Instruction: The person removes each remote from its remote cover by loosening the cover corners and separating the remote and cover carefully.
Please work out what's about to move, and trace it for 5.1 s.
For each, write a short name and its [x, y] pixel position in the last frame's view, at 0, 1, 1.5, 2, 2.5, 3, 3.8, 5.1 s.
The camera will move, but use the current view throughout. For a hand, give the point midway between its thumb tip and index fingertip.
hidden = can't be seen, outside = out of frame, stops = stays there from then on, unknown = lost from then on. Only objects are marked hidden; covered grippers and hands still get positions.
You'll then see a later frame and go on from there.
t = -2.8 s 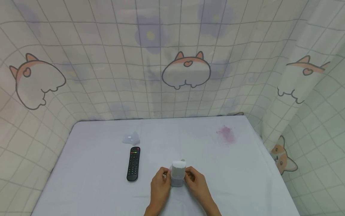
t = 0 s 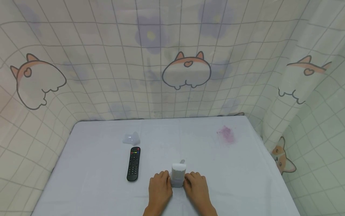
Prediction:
white remote control: [178, 174] [177, 175] [178, 176] [178, 177] [182, 170] [188, 167] [187, 164] [175, 168]
translucent silicone remote cover: [177, 183] [177, 184] [177, 184] [175, 183] [175, 177] [175, 173] [172, 166] [163, 159]
left hand: [169, 176] [169, 176] [169, 176] [169, 176] [168, 172] [167, 168] [166, 161] [157, 158]
right hand: [183, 176] [183, 175] [181, 174] [176, 175] [182, 169] [188, 164] [187, 161] [189, 166]

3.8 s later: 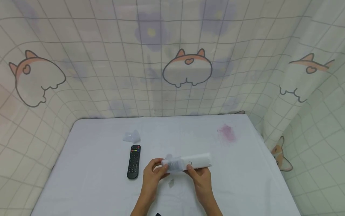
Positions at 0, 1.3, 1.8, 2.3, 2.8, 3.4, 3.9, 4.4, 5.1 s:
white remote control: [187, 162] [176, 166] [176, 169] [179, 173] [179, 171] [178, 171] [176, 173] stops
translucent silicone remote cover: [172, 164] [163, 158] [163, 159] [167, 159] [167, 158] [166, 160] [163, 163] stops
left hand: [166, 160] [158, 156] [157, 157] [160, 158] [158, 153] [164, 155] [155, 154] stops
right hand: [188, 160] [190, 165] [186, 168] [185, 173] [183, 169] [182, 170] [181, 172] stops

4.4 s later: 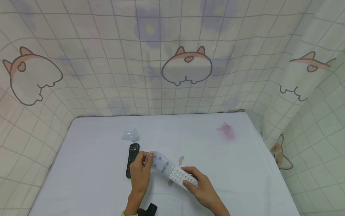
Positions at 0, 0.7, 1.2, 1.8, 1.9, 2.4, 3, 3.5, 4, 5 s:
white remote control: [175, 173] [175, 173] [175, 173] [174, 172] [174, 172] [174, 174] [172, 175] [171, 175] [172, 174] [168, 176]
translucent silicone remote cover: [161, 163] [160, 162] [160, 162] [160, 160] [161, 159] [160, 157] [158, 159] [157, 157] [157, 157] [154, 157]
right hand: [181, 172] [182, 173] [182, 174] [181, 173] [181, 173] [179, 173] [177, 176] [177, 175] [178, 174] [173, 176]

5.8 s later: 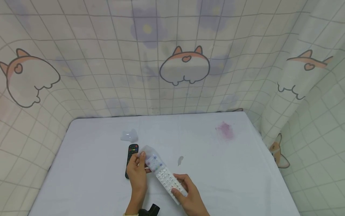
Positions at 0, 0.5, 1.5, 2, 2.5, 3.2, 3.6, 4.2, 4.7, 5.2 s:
white remote control: [166, 178] [169, 177] [178, 172] [179, 165] [179, 158] [184, 153] stops
translucent silicone remote cover: [151, 158] [154, 157] [160, 161] [159, 156] [158, 154] [164, 161] stops
left hand: [145, 151] [149, 151] [159, 151] [158, 147] [156, 146] [161, 154] stops
right hand: [171, 178] [175, 177] [184, 171] [185, 163] [190, 153] [196, 143] [195, 141] stops

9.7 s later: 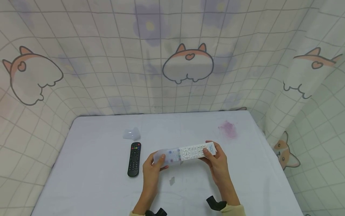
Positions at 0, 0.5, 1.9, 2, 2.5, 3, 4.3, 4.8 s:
white remote control: [189, 152] [188, 154] [175, 170] [174, 170] [173, 171] stops
translucent silicone remote cover: [167, 157] [165, 155] [155, 153] [155, 153] [154, 153] [152, 153] [150, 154] [150, 153]
left hand: [164, 151] [164, 151] [153, 146] [152, 146] [151, 146] [150, 146] stops
right hand: [202, 144] [202, 148] [182, 170] [182, 170] [181, 172] [182, 173] stops

